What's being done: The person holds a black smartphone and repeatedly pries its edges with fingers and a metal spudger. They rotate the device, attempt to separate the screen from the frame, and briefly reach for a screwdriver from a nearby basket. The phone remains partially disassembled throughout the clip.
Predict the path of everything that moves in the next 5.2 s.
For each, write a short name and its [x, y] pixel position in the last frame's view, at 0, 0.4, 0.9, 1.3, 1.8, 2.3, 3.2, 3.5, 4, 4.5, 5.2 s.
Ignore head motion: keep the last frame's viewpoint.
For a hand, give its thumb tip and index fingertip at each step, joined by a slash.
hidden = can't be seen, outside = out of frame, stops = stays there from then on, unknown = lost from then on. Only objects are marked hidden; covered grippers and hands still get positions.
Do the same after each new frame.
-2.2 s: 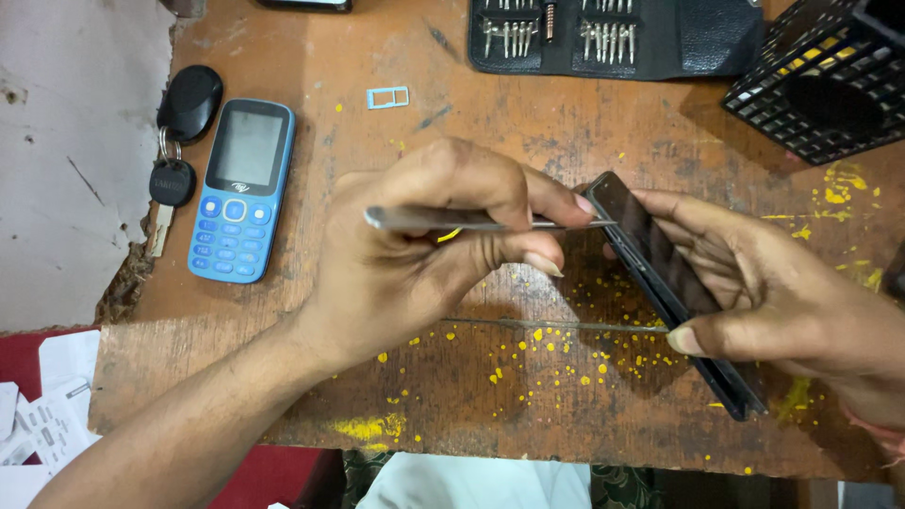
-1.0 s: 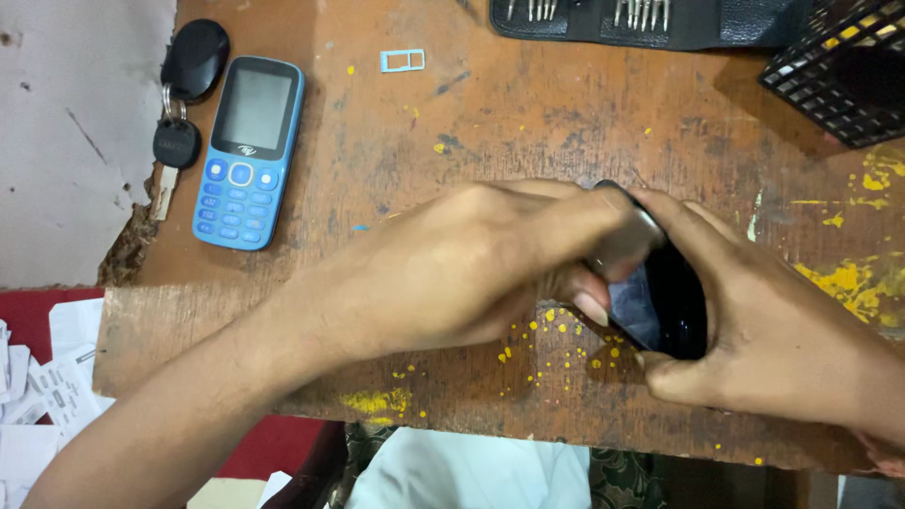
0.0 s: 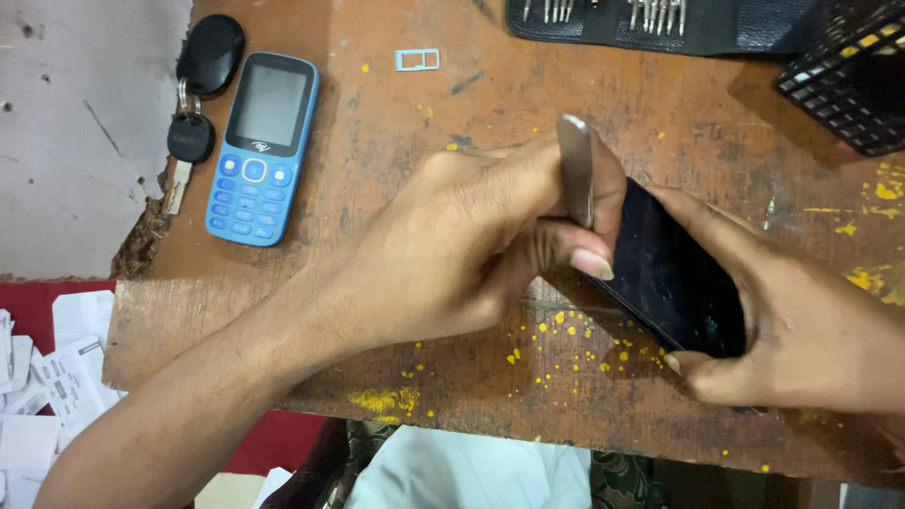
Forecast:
black smartphone: [672, 287] [677, 284] [679, 286] [679, 282] [698, 307] [696, 299] [682, 270] [680, 274] [683, 274] [686, 274] [702, 273]
perforated metal tweezers: [580, 191] [569, 156] [552, 150] [551, 144] [559, 92] [560, 171] [565, 187] stops
left hand: [602, 251]/[585, 233] [611, 238]/[589, 196] [592, 210]/[574, 171] [587, 216]/[561, 171] [545, 133]/[524, 75] [560, 209]/[538, 148] [611, 249]/[646, 176] [609, 263]/[642, 189] [607, 258]/[651, 187] [602, 282]/[643, 191] [627, 262]/[660, 173]
right hand: [678, 365]/[655, 194] [685, 370]/[649, 205] [690, 367]/[659, 211] [695, 364]/[656, 212] [721, 388]/[669, 229] [723, 379]/[656, 224] [645, 361]/[729, 180] [657, 371]/[716, 189] [652, 365]/[703, 177] [663, 370]/[690, 183] [681, 365]/[706, 176]

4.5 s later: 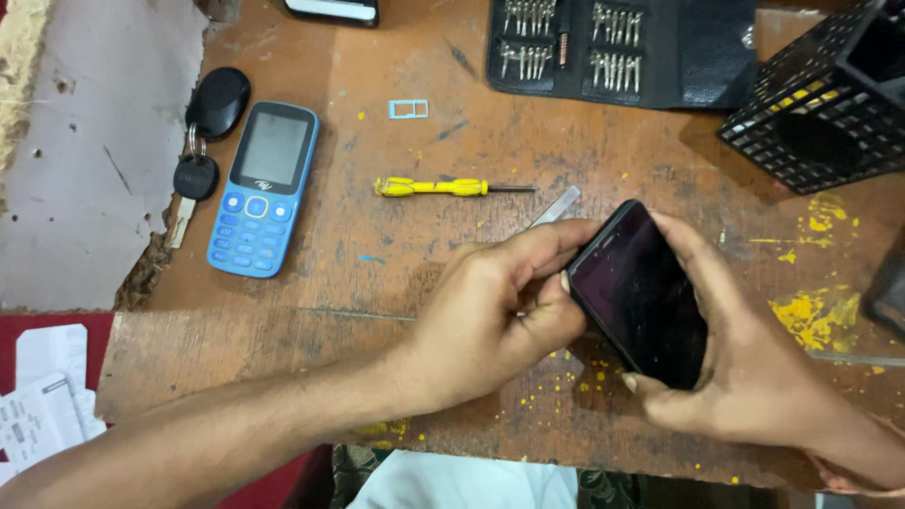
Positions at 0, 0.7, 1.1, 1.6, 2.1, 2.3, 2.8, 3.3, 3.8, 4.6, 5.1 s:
black smartphone: [642, 297] [654, 295] [632, 294] [642, 294] [643, 295] [643, 294] [637, 284] [659, 283] [657, 290] [669, 269] [708, 258]
left hand: [570, 303]/[600, 226] [588, 284]/[612, 211] [567, 293]/[600, 226] [585, 286]/[613, 207] [576, 303]/[604, 221] [576, 294]/[606, 216] [562, 282]/[605, 241] [579, 312]/[602, 229] [599, 311]/[608, 228] [581, 293]/[622, 232] [652, 448]/[733, 301]
right hand: [631, 387]/[643, 220] [646, 381]/[655, 215] [625, 377]/[669, 219] [633, 383]/[644, 217] [628, 380]/[671, 217] [630, 381]/[657, 212] [638, 371]/[644, 201] [645, 367]/[678, 199] [655, 383]/[675, 205] [662, 358]/[687, 192] [752, 282]/[683, 206]

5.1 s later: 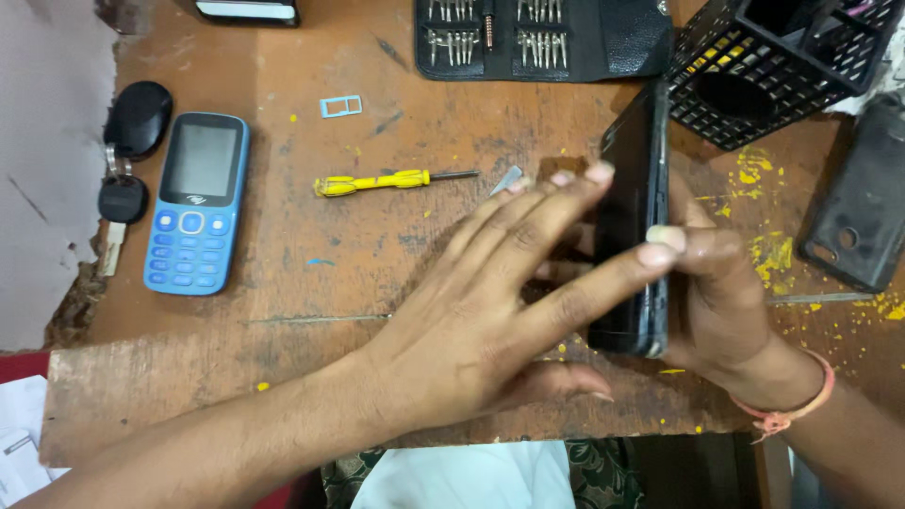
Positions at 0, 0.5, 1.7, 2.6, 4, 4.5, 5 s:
black smartphone: [632, 226] [590, 213] [602, 281] [598, 299] [580, 330] [587, 339] [595, 346]
left hand: [603, 413]/[650, 261] [590, 358]/[677, 312] [532, 275]/[563, 259] [530, 330]/[560, 274] [532, 307]/[531, 246] [540, 311]/[539, 278] [541, 341]/[561, 308]
right hand: [675, 244]/[611, 181] [675, 220]/[581, 253] [565, 341]/[586, 217] [555, 342]/[595, 241] [565, 378]/[569, 264] [554, 378]/[576, 257] [557, 383]/[576, 269]

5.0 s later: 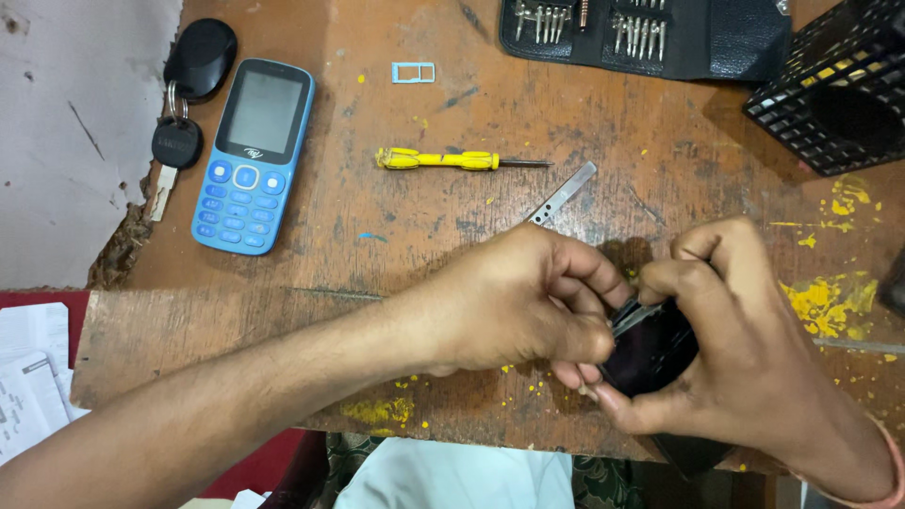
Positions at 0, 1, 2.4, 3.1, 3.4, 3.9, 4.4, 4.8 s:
black smartphone: [659, 361] [678, 377] [687, 344] [696, 325] [695, 322] [691, 329] [681, 331] [663, 343]
left hand: [606, 348]/[627, 314] [620, 377]/[649, 359] [617, 343]/[652, 303] [653, 309]/[673, 284] [657, 325]/[670, 294] [659, 322]/[661, 298] [652, 309]/[653, 296] [632, 280]/[639, 273]
right hand: [603, 389]/[650, 274] [608, 410]/[685, 317] [621, 391]/[687, 277] [722, 247]/[731, 227] [740, 280]/[755, 228] [743, 284]/[758, 234] [724, 283]/[754, 232] [693, 249]/[730, 252]

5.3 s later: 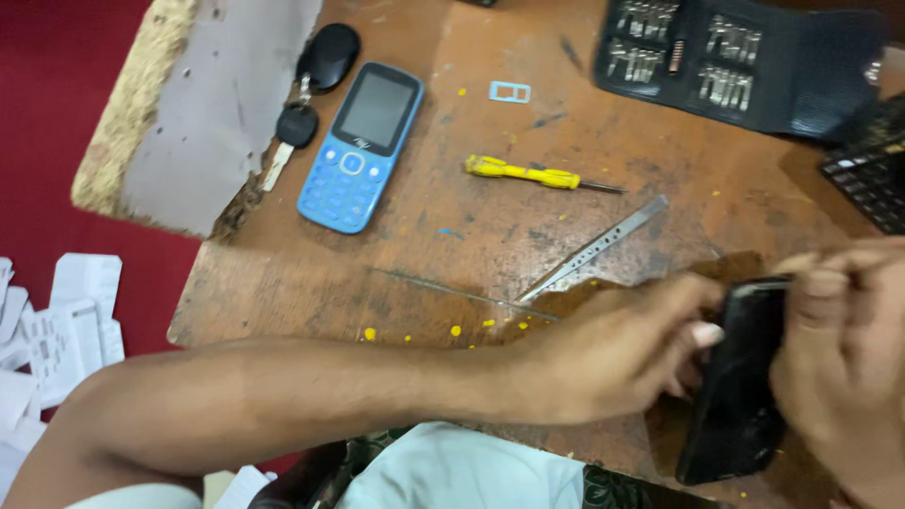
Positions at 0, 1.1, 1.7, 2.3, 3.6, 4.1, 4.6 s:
black smartphone: [740, 379] [703, 378] [730, 381] stops
black mesh pen basket: [870, 167] outside outside outside outside outside outside
flat metal spudger: hidden hidden [875, 239] [879, 325] [896, 314] [880, 296] [876, 270]
left hand: [713, 338]/[715, 304] [684, 312]/[683, 274] [709, 322]/[727, 268] [746, 392]/[859, 326] [750, 434]/[897, 389] [793, 458]/[879, 342] [731, 365]/[845, 300]
right hand: [809, 276]/[816, 280] outside outside [835, 248]/outside [845, 232]/outside [838, 232]/outside [833, 234]/outside

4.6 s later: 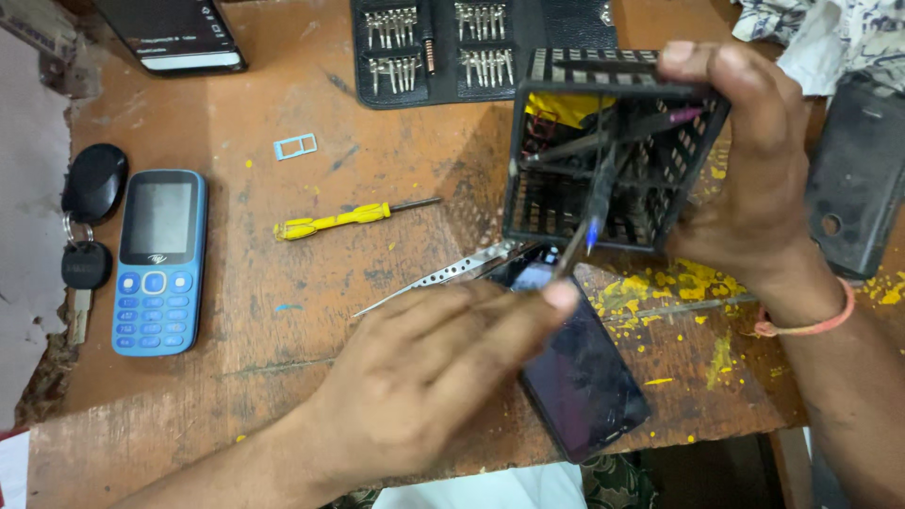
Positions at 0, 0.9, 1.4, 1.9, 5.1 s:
black smartphone: [573, 356] [573, 356] [573, 356] [520, 362] [526, 381]
perforated metal tweezers: [440, 276] [440, 276] [440, 276] [412, 291] [384, 286]
black mesh pen basket: [611, 148] [753, 45] [709, 27] stops
left hand: [519, 363]/[549, 284] [532, 355]/[535, 321] [319, 225]/[256, 189] [418, 346]/[365, 294] unknown
right hand: [601, 185]/[729, 58] [748, 87]/[857, 1] [651, 165]/[696, 80] [512, 430]/[486, 258] [481, 382]/[458, 287]

